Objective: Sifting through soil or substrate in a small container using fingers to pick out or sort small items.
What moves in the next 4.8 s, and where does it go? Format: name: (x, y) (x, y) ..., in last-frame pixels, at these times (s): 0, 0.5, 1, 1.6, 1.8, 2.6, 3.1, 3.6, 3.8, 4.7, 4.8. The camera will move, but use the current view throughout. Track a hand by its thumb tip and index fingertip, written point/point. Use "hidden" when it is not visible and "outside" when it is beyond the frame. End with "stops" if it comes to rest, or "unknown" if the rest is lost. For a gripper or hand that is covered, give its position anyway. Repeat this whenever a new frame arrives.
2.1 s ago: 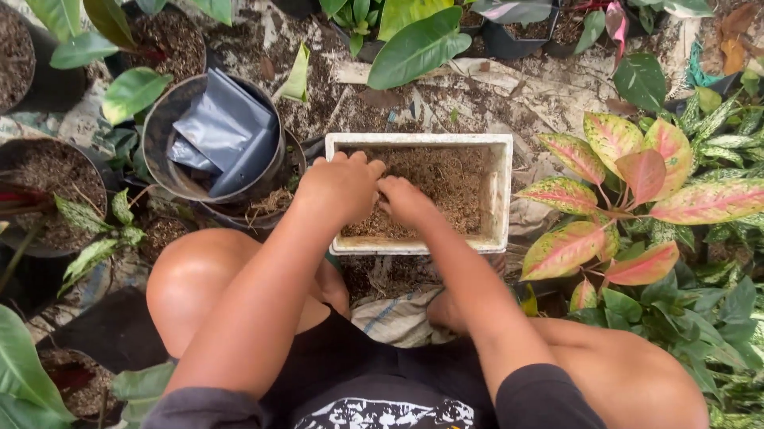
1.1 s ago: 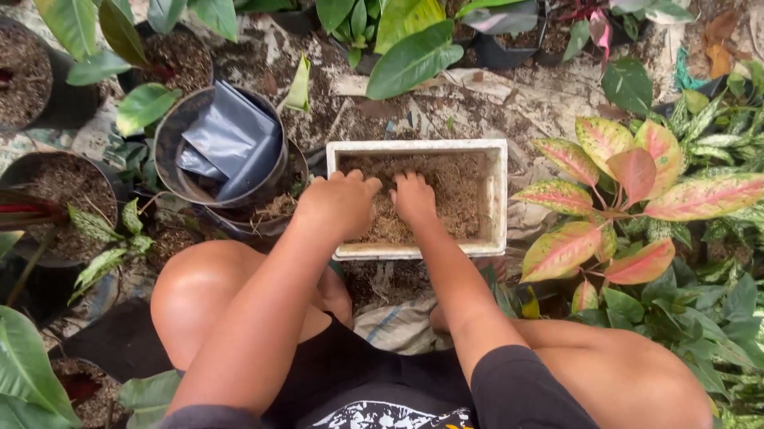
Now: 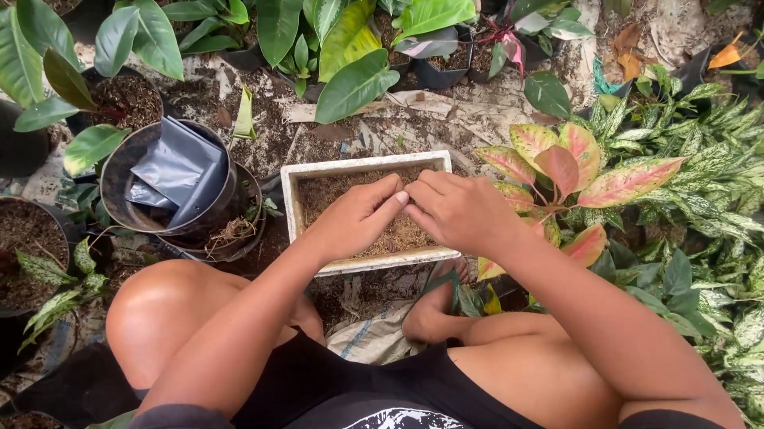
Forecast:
small brown soil clump: (382, 191) (395, 191) (421, 190) (428, 198) (427, 198) (413, 203) (409, 202) hidden hidden (432, 212) (431, 213)
left hand: (404, 196)/(398, 214) (386, 183)/(396, 209) (404, 214)/(380, 233) (382, 227)/(367, 232) (376, 229)/(353, 244) (413, 218)/(411, 190) (411, 216)/(407, 207) (408, 222)/(402, 221) (405, 214)/(403, 217) (383, 228)/(378, 221) (377, 233)/(371, 232)
right hand: (402, 207)/(418, 200) (397, 197)/(402, 195) (419, 194)/(424, 195) (430, 204)/(416, 191) (431, 205)/(415, 192) (424, 204)/(411, 201) (410, 207)/(418, 221) (414, 214)/(412, 237) (412, 209)/(410, 235) (421, 214)/(428, 224) (423, 223)/(425, 223)

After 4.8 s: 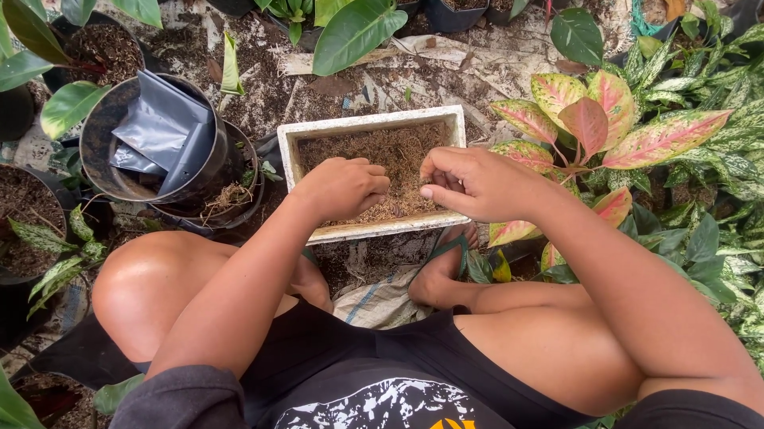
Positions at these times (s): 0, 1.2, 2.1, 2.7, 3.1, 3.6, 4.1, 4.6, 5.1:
small brown soil clump: (438, 178) (411, 160) hidden hidden (395, 161) (393, 163) hidden hidden hidden
left hand: (379, 198)/(374, 196) (406, 167)/(403, 174) (398, 160)/(400, 180) (388, 155)/(397, 176) (384, 160)/(384, 167) (386, 159)/(390, 177) (397, 155)/(393, 176) (394, 150)/(398, 171) (387, 138)/(394, 155)
right hand: (429, 188)/(432, 189) (404, 173)/(422, 160) (403, 172)/(418, 180) (393, 172)/(410, 177) (393, 169)/(395, 162) (396, 167)/(408, 174) (403, 161)/(410, 180) (404, 154)/(405, 176) (411, 132)/(403, 171)

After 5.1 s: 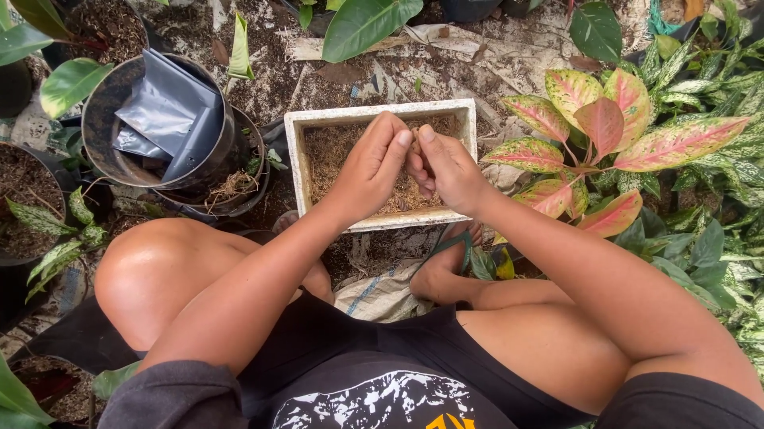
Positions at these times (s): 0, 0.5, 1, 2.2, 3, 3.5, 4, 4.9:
left hand: (405, 135)/(410, 152) (420, 145)/(424, 133) (419, 157)/(419, 149) (416, 158)/(421, 146) (411, 181)/(419, 144) unknown
right hand: (428, 129)/(417, 168) (424, 137)/(416, 159) (424, 144)/(414, 177) (427, 147)/(428, 181) (421, 167)/(444, 180) (412, 163)/(429, 178) (419, 155)/(439, 174) (419, 171)/(462, 178)

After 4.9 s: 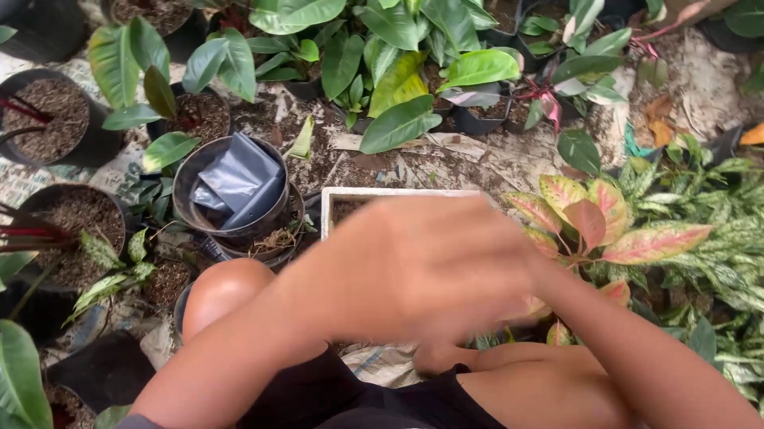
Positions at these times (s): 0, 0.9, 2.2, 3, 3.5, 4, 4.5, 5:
small brown soil clump: hidden hidden (432, 197) (458, 202) (464, 211) (462, 210) stops
left hand: (495, 291)/(500, 272) (453, 231)/(455, 225) (432, 211)/(427, 211) (450, 212)/(447, 211) (452, 213)/(450, 221) (468, 226)/(462, 236) (462, 228)/(450, 241) (453, 213)/(454, 206)
right hand: (442, 238)/(475, 246) (455, 226)/(443, 251) (436, 205)/(435, 195) (453, 209)/(456, 203) (459, 219)/(464, 206) (465, 231)/(477, 244) (454, 228)/(462, 249) (461, 220)/(459, 221)

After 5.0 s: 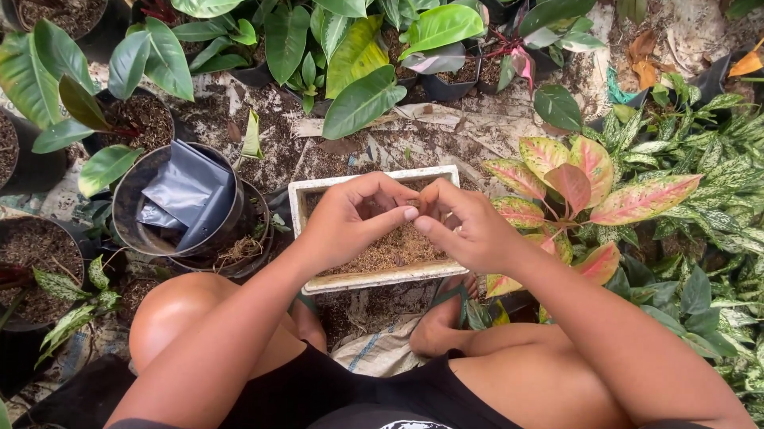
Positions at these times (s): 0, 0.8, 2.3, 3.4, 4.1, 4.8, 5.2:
small brown soil clump: (419, 205) hidden hidden (415, 222) hidden hidden hidden
left hand: (411, 214)/(412, 206) (425, 229)/(415, 224) (409, 216)/(403, 230) (413, 224)/(414, 217) (420, 229)/(420, 221) (420, 225)/(420, 212) (417, 220)/(421, 212)
right hand: (422, 220)/(422, 219) (429, 218)/(425, 238) (430, 202)/(395, 225) (422, 225)/(422, 219) (420, 216)/(428, 242) (420, 206)/(421, 244) (427, 205)/(406, 230)

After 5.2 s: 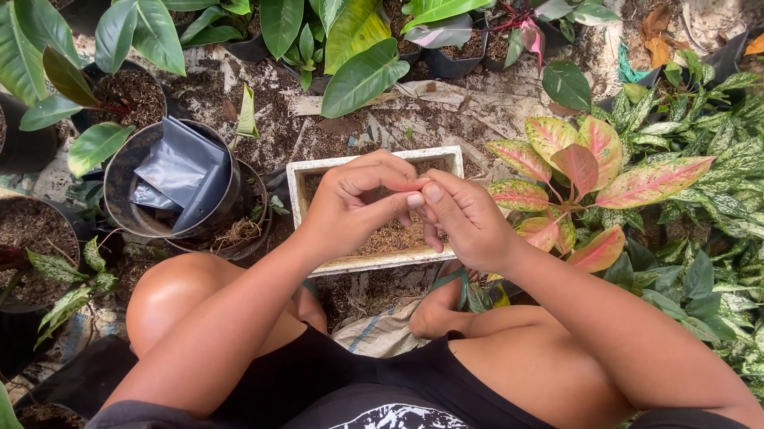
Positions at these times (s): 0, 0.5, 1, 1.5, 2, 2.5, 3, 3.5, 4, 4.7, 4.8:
small brown soil clump: hidden hidden hidden hidden (422, 207) (423, 186) (419, 184) hidden hidden hidden hidden
left hand: (420, 201)/(424, 193) (399, 175)/(412, 171) (384, 166)/(390, 173) (379, 224)/(384, 220) (417, 210)/(415, 209) (418, 197)/(426, 177) (418, 195)/(419, 181) (422, 208)/(418, 210) (417, 222)/(415, 217) (346, 215)/(356, 206) (339, 218)/(345, 204)
right hand: (430, 185)/(408, 211) (435, 204)/(430, 232) (429, 206)/(437, 226) (434, 205)/(441, 216) (419, 207)/(432, 207) (431, 189)/(428, 194) (418, 195)/(425, 193) (425, 203)/(421, 221) (423, 208)/(421, 235) (431, 240)/(422, 236) (427, 235)/(423, 232)

